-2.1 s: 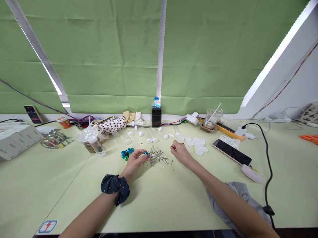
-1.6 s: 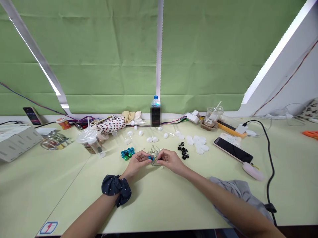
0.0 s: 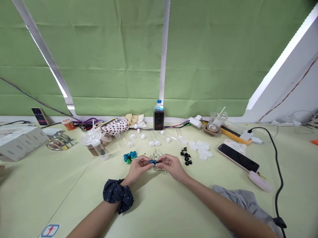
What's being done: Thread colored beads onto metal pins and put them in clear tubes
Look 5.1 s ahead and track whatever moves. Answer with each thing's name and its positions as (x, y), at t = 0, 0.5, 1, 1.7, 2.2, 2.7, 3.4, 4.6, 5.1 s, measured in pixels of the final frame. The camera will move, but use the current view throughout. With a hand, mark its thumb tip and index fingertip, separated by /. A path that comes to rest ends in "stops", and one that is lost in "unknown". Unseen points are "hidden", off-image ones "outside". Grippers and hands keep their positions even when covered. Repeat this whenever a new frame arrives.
right hand: (159, 165)/(159, 161) (159, 162)/(159, 158) (158, 163)/(158, 161) (159, 157)/(158, 167) (160, 156)/(159, 169) (159, 166)/(159, 159) (160, 165)/(159, 161) (162, 164)/(160, 167) (160, 166)/(158, 160)

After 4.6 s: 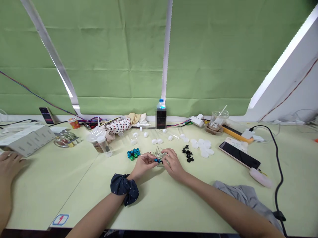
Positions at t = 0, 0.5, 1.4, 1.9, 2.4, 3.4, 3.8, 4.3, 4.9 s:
right hand: (164, 160)/(163, 163) (163, 162)/(161, 156) (162, 161)/(161, 158) stops

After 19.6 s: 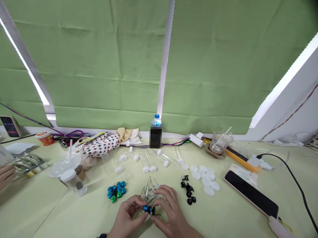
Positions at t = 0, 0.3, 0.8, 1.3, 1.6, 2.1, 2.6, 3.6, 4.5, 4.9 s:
metal pin with blue bead: (146, 208) (146, 209) (146, 208) (146, 208) (146, 208) (146, 210) (146, 211) (151, 205) (151, 213) (151, 213)
small black plastic cap: (153, 211) (153, 211) (152, 210) (153, 210) (153, 209) (152, 210) (152, 211) (157, 204) (156, 212) (156, 211)
left hand: (147, 213)/(145, 208) (147, 214)/(145, 208) (147, 213)/(145, 209) (148, 212)/(145, 207) (149, 212)/(146, 207) (149, 215)/(146, 209) (148, 217)/(146, 209) (154, 213)/(151, 203) (154, 222)/(151, 210) (154, 222)/(151, 211)
right hand: (155, 215)/(155, 207) (156, 214)/(154, 209) (154, 217)/(154, 207) (156, 213)/(155, 208) (157, 212)/(155, 208) (156, 214)/(153, 209) (155, 216)/(153, 211) (159, 210)/(157, 207) (159, 215)/(157, 214) (160, 212)/(156, 212)

